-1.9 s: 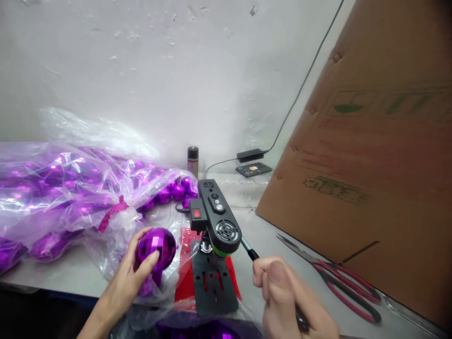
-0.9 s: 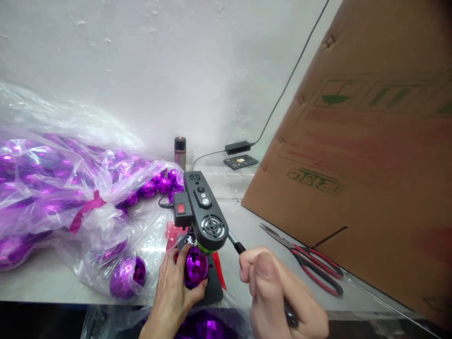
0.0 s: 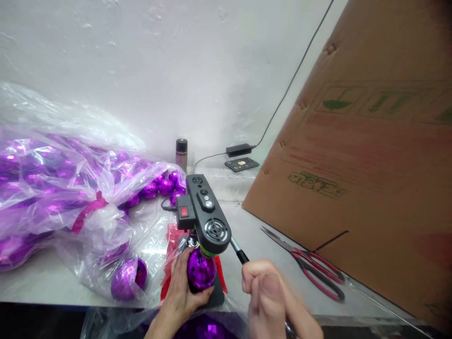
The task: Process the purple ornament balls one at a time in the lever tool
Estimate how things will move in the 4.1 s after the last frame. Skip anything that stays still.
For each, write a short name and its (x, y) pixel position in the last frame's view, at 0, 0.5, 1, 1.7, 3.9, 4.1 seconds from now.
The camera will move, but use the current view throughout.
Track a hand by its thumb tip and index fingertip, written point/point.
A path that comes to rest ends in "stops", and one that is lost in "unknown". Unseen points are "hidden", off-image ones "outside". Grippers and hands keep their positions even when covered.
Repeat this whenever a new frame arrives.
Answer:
purple faceted ornament ball: hidden hidden hidden hidden (132, 187) (125, 226)
black-handled press lever: (263, 287) (257, 292) (257, 293) (255, 294) (260, 288) (264, 287)
left hand: (200, 281)/(190, 250) (200, 281)/(191, 250) (204, 282)/(191, 250) (204, 280)/(191, 249) (114, 174)/(130, 176) (105, 215)/(124, 208)
right hand: (258, 265)/(249, 310) (263, 282)/(244, 316) (261, 286)/(244, 316) (270, 290)/(245, 319) (253, 266)/(244, 300) (251, 257)/(249, 300)

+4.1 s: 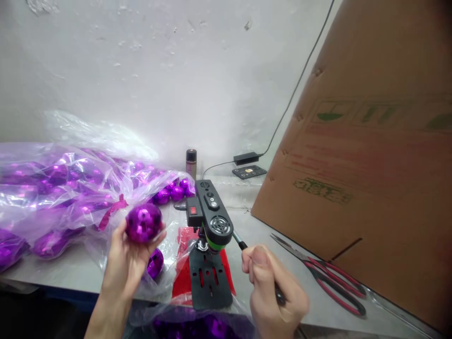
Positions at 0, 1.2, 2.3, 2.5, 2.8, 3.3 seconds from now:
purple faceted ornament ball: (144, 223) (202, 268) (212, 271) stops
black-handled press lever: (261, 270) (266, 278) (271, 280) (270, 281) (268, 285) (265, 291)
left hand: (130, 212)/(143, 209) (201, 276)/(192, 248) (217, 283)/(205, 253) stops
right hand: (250, 246)/(249, 282) (254, 243)/(256, 284) (258, 240)/(250, 282) (258, 240)/(251, 283) unknown

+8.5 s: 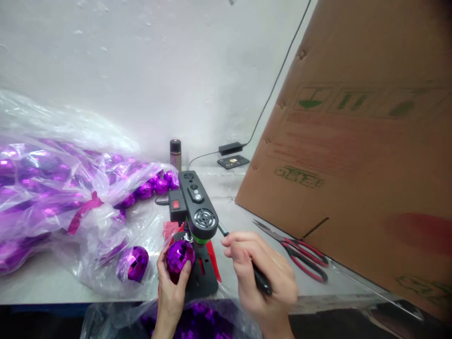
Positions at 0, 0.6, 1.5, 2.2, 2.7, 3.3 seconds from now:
purple faceted ornament ball: (180, 259) (190, 258) (197, 265) stops
black-handled press lever: (248, 264) (251, 263) (245, 272) stops
left hand: (182, 256)/(167, 246) (196, 263)/(177, 245) (201, 274)/(188, 248) stops
right hand: (235, 239)/(228, 264) (237, 238)/(237, 269) (240, 260)/(230, 288) (241, 259)/(227, 288) (242, 260)/(229, 292) (245, 256)/(229, 289)

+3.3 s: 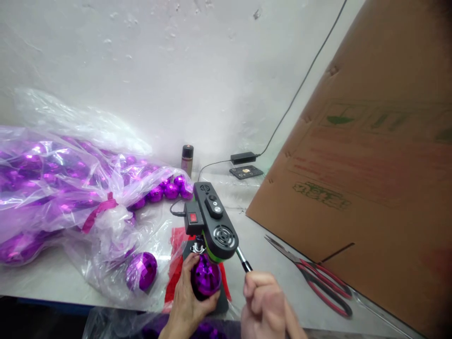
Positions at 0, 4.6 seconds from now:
black-handled press lever: (263, 298) (270, 291)
left hand: (210, 288)/(197, 258) (133, 288)/(141, 265)
right hand: (270, 282)/(249, 316) (137, 285)/(153, 251)

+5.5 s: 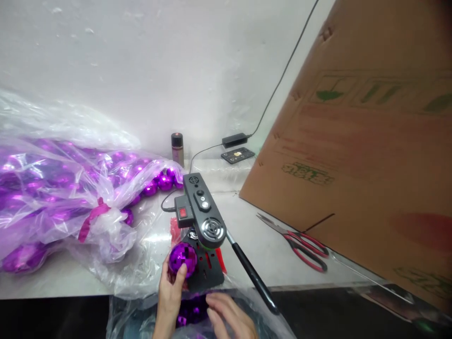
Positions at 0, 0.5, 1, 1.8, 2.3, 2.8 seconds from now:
purple faceted ornament ball: (182, 261) (196, 258) (203, 260) stops
left hand: (181, 259)/(176, 251) (201, 263)/(186, 243) (210, 266)/(193, 243) stops

